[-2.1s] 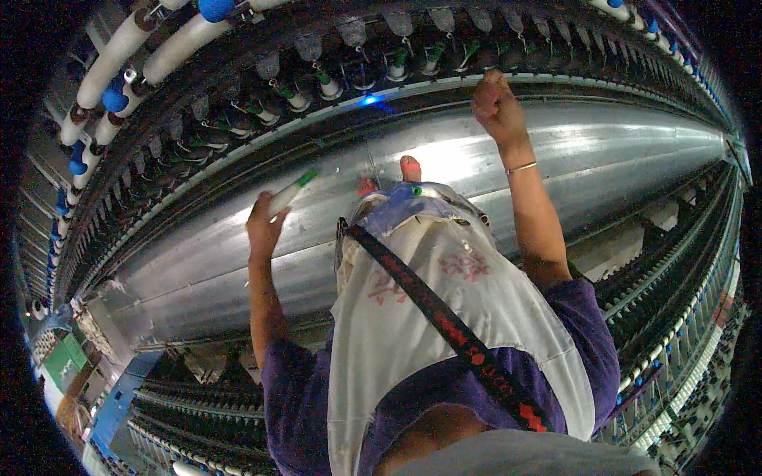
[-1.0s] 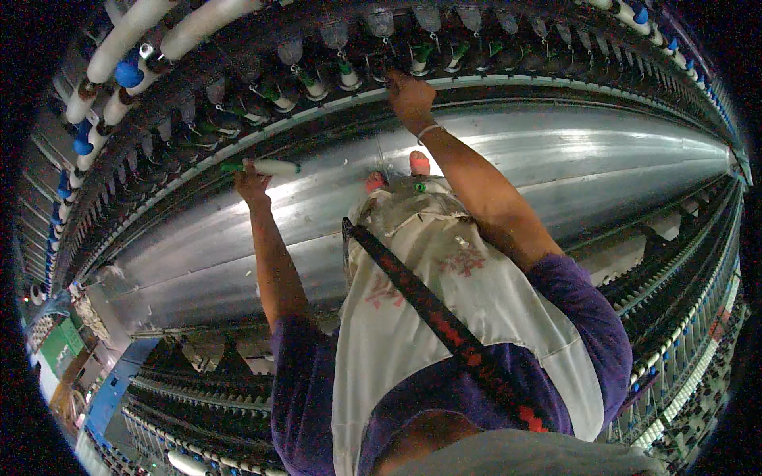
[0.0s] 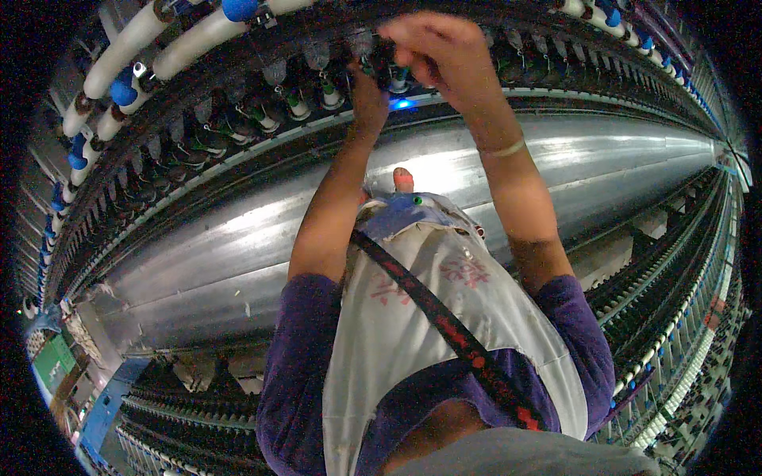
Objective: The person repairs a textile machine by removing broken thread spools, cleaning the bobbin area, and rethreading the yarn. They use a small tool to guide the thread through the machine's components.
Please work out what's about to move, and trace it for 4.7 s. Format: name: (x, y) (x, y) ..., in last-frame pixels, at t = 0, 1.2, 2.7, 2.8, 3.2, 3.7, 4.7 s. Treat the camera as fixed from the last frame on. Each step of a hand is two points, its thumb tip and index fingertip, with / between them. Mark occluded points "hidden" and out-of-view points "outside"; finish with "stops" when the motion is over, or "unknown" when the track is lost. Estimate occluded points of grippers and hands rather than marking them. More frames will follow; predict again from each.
thin wooden stick: hidden hidden hidden hidden (591, 53) (556, 19) hidden
left hand: (386, 84)/(361, 52) (400, 38)/(388, 14) outside outside (440, 77)/(449, 41) (372, 205)/(372, 205) (368, 210)/(367, 209)
right hand: (399, 36)/(388, 43) outside unknown

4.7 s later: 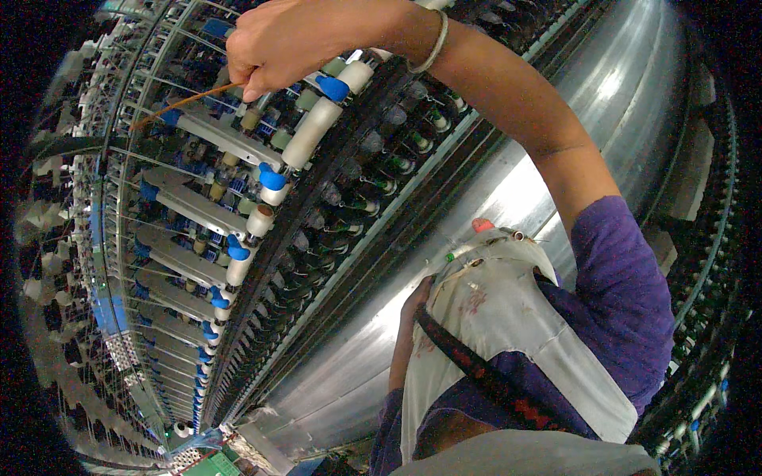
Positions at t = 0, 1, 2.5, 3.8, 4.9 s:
thin wooden stick: (202, 95) (361, 32) (363, 121) (212, 156) (330, 147)
left hand: (435, 287)/(437, 285) (421, 280)/(415, 274) (438, 295)/(438, 298) (434, 299)/(435, 302) (436, 301)/(437, 303)
right hand: (260, 84)/(302, 62) (334, 57)/(335, 55) (364, 129)/(356, 122) (228, 161)/(244, 138) (302, 159)/(298, 149)

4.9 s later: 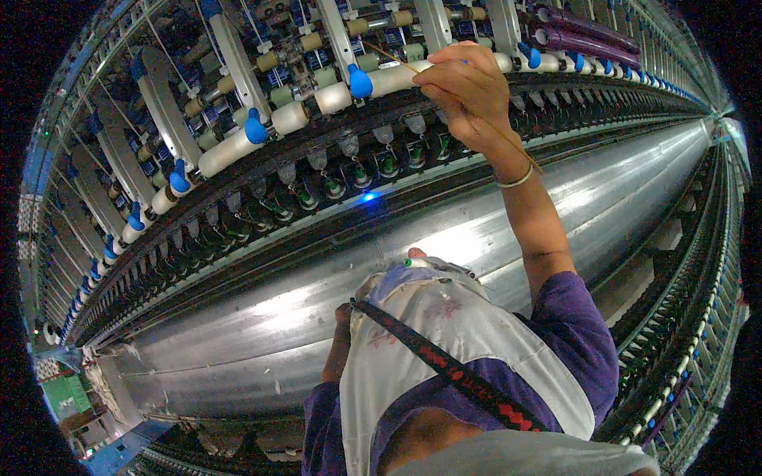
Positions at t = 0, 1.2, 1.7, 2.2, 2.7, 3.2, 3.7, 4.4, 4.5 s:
thin wooden stick: (452, 98) hidden (366, 37) (430, 50) (412, 50) (401, 48) (405, 52) (232, 61) (226, 62)
right hand: (419, 87)/(421, 78) (302, 17)/(343, 30) (386, 24)/(407, 31) (370, 56)/(378, 57) (361, 55)/(370, 58) (346, 59)/(362, 59) (355, 57)/(365, 58) (281, 81)/(299, 71) (271, 81)/(292, 73)

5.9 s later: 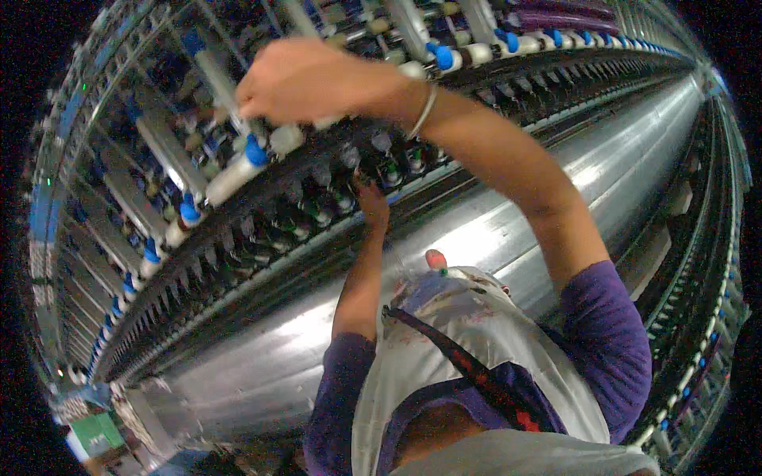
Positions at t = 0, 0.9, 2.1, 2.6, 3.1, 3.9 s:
green bobbin with white yarn: (363, 187) (414, 238) (424, 252) (415, 252) (408, 254) (444, 234)
thin wooden stick: (220, 114) (456, 93) (231, 24) (243, 20) (273, 35) (479, 6)
left hand: (377, 180)/(350, 167) (394, 257)/(398, 256) (393, 263)/(395, 259) (391, 262)/(392, 258) (393, 265)/(389, 254) (416, 277)/(407, 249)
right hand: (249, 115)/(261, 107) (428, 84)/(425, 79) (277, 44)/(299, 48) (283, 47)/(312, 48) (310, 60)/(352, 56) (593, 67)/(582, 53)

